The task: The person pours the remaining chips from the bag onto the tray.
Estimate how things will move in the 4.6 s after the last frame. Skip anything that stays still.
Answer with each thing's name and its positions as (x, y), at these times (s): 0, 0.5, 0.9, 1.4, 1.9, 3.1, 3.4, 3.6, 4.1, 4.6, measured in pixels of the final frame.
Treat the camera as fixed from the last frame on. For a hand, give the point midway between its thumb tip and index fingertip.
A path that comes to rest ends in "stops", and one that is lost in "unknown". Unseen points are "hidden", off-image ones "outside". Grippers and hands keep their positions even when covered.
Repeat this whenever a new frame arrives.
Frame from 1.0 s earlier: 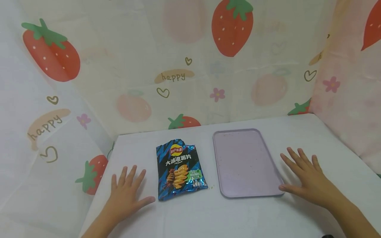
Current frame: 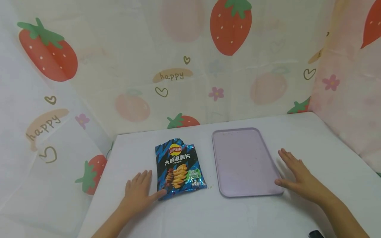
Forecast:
blue chip bag: (179, 169) (179, 169) (179, 169) (181, 166) (180, 165) (187, 147) (197, 146) (203, 147) (208, 147) (218, 150)
left hand: (159, 175) (162, 176) (165, 175) (162, 176) (162, 176) (164, 159) (171, 154) (175, 152) (184, 152) (194, 153)
right hand: (269, 163) (270, 167) (268, 171) stops

